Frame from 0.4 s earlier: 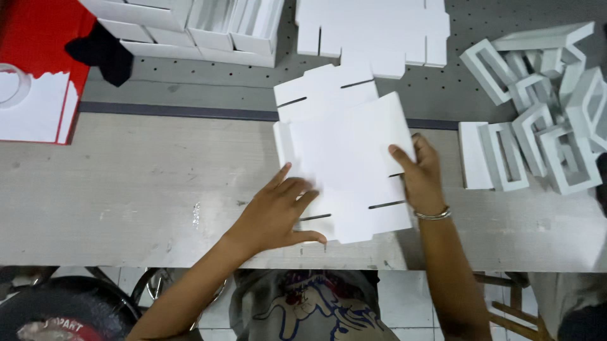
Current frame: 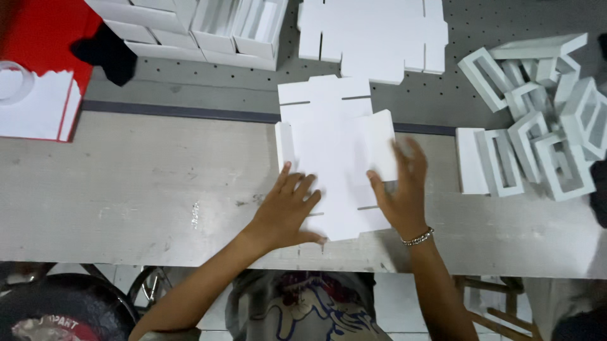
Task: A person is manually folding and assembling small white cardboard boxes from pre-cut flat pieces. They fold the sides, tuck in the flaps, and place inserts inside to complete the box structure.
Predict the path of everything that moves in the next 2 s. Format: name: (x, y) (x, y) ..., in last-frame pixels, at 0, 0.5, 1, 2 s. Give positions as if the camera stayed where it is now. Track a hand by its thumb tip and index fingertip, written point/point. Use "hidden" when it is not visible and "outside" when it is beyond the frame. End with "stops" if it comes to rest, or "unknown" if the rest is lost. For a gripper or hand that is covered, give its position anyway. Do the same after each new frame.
flat white cardboard box blank: (334, 157) (333, 158) (338, 158) (343, 187)
left hand: (325, 248)/(320, 198) (321, 245)/(319, 197) (329, 253)/(331, 206) (300, 238)/(315, 221)
right hand: (370, 176)/(391, 145) (346, 249)/(339, 193) (341, 231)/(337, 201) (371, 251)/(360, 217)

